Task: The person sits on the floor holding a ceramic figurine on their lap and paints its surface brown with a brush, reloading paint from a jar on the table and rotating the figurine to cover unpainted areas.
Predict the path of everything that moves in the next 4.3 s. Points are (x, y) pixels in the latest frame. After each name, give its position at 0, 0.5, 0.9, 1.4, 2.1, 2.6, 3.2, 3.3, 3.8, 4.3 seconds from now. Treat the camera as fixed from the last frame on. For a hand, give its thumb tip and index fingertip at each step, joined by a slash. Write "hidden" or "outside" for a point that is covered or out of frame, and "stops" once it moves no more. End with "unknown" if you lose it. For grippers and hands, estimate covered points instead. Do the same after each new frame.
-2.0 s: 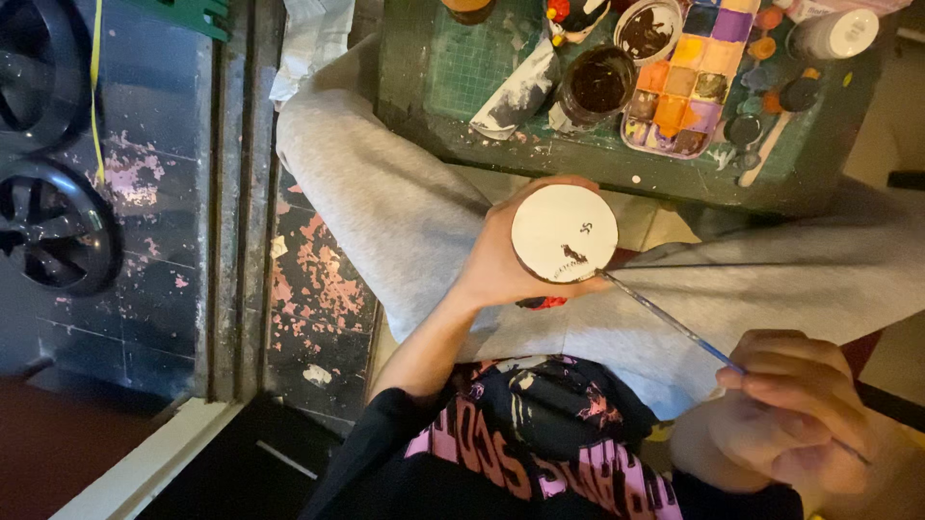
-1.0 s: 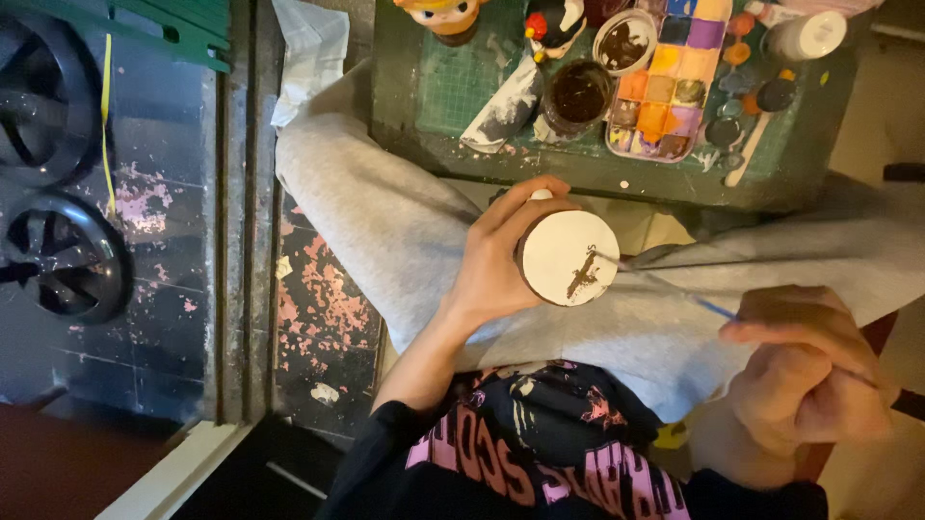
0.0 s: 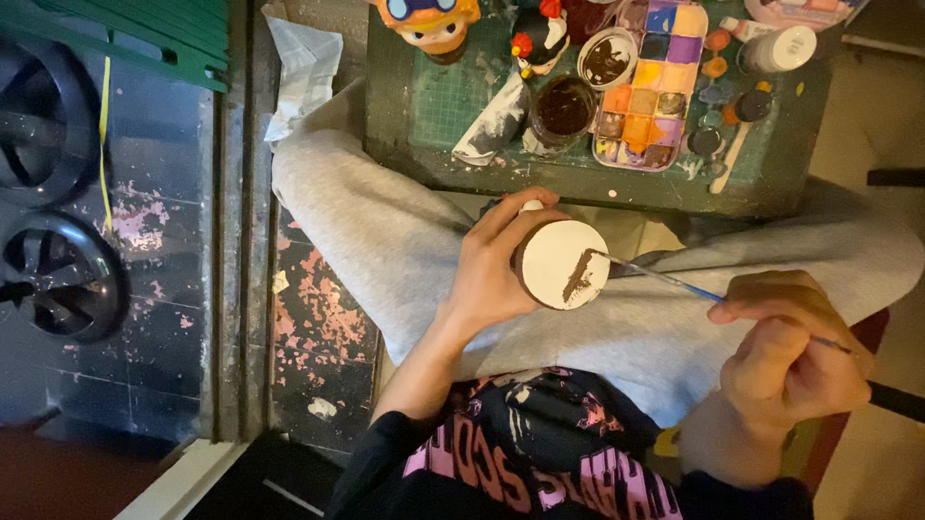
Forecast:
thin blue paintbrush: (717, 299) (719, 305) (709, 334) (696, 325) (709, 313) (701, 308) (689, 323) (701, 302) (684, 324) (699, 164)
right hand: (781, 318)/(735, 313) (788, 323)/(751, 312) (782, 348)/(739, 327) (758, 343)/(732, 328) (772, 346)/(741, 324) (756, 338)/(729, 323) (746, 336)/(721, 326) (756, 320)/(731, 314) (752, 333)/(724, 322) (758, 183)/(728, 182)

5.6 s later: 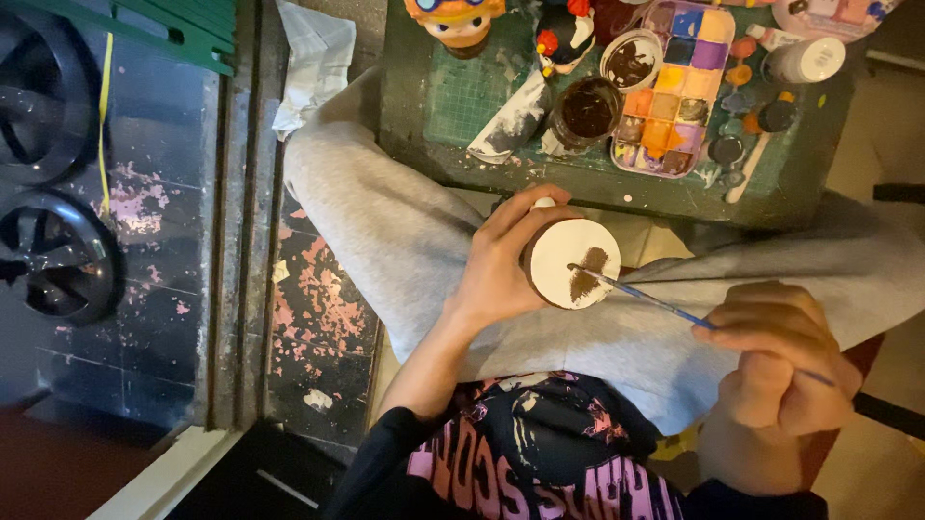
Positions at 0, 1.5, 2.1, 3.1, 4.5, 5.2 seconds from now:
thin blue paintbrush: (699, 322) (693, 345) (723, 312) (701, 343) (695, 323) (701, 326)
right hand: (760, 355)/(733, 331) (753, 359)/(726, 342) (772, 338)/(741, 331) (759, 358)/(738, 347) (740, 347)/(724, 325) (750, 349)/(731, 335)

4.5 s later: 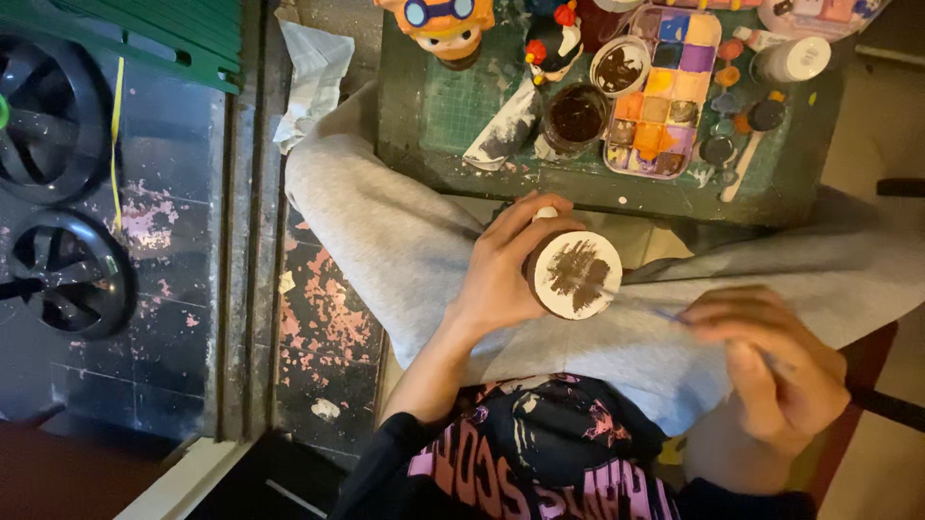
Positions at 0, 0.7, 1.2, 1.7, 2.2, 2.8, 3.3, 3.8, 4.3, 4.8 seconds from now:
thin blue paintbrush: (688, 321) (694, 324) (679, 337) (670, 329) (668, 313) (685, 151) (617, 118) (747, 179) (692, 322) (677, 317)
right hand: (734, 343)/(717, 322) (743, 345)/(724, 331) (742, 348)/(720, 329) (731, 338)/(718, 321) (719, 337)/(702, 314) (744, 158)/(713, 169) (630, 113)/(628, 114) (834, 182)/(805, 190) (740, 351)/(715, 330) (735, 325)/(713, 310)

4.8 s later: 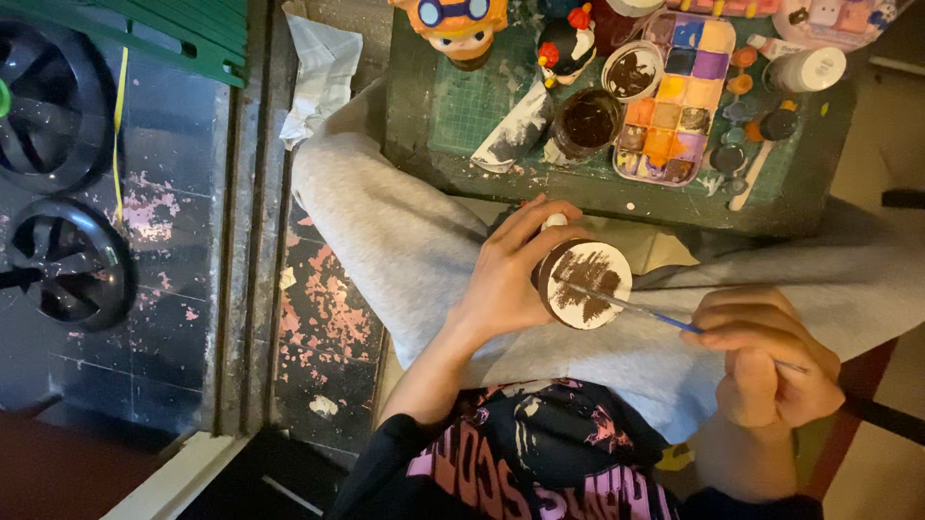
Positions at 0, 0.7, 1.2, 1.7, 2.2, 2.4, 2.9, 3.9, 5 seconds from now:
thin blue paintbrush: (685, 326) (701, 319) (704, 323) (688, 340) (693, 337) (695, 338) (699, 334) (700, 310) (698, 334)
right hand: (745, 337)/(722, 321) (754, 351)/(734, 334) (776, 348)/(739, 338) (744, 358)/(716, 341) (752, 342)/(728, 329) (759, 350)/(733, 334) (746, 348)/(720, 326) (768, 320)/(733, 316) (752, 351)/(723, 335)

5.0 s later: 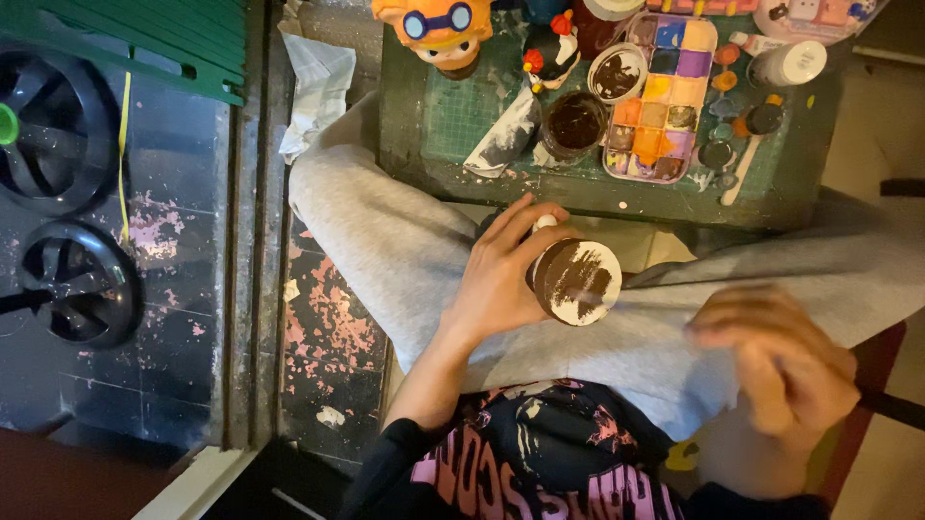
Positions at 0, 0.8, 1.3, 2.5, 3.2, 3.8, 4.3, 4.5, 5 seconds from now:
ceramic figurine with round base: (575, 279) (574, 281) (568, 274) (560, 270) stops
thin blue paintbrush: (691, 328) (703, 305) (663, 151) (669, 326) (659, 335) (671, 329) (672, 311) (672, 313) (676, 327)
left hand: (575, 298)/(574, 234) (573, 290)/(575, 237) (568, 285)/(570, 231) (566, 261)/(551, 215) stops
right hand: (743, 342)/(716, 328) (755, 336)/(736, 320) (704, 151)/(683, 161) (724, 358)/(698, 339) (686, 358)/(671, 336) (713, 347)/(688, 331) (713, 338)/(688, 324) (716, 343)/(692, 324) (722, 338)/(695, 326)

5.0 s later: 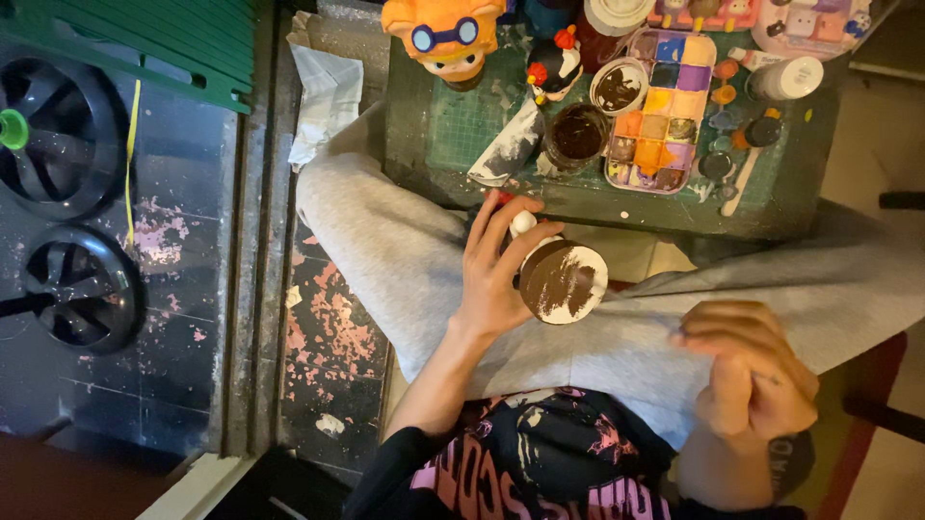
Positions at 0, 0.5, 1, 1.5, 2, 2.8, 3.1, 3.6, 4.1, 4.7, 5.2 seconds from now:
thin blue paintbrush: (678, 335) (670, 340) (683, 342) (676, 339) (669, 339) (659, 348) (638, 372) hidden hidden hidden (650, 342)
left hand: (571, 273)/(553, 224) (572, 273)/(554, 224) (574, 273)/(559, 225) (573, 274)/(561, 224) (570, 271)/(559, 223) (570, 270)/(563, 221) (574, 275)/(563, 220) (589, 287)/(581, 228) stops
right hand: (723, 346)/(696, 334) (719, 356)/(698, 337) (728, 346)/(704, 329) (725, 342)/(705, 330) (713, 348)/(697, 338) (696, 375)/(683, 350) (670, 397)/(660, 378) (818, 461)/(815, 427) (825, 473)/(828, 440) (786, 446)/(793, 414) (703, 418)/(689, 375)

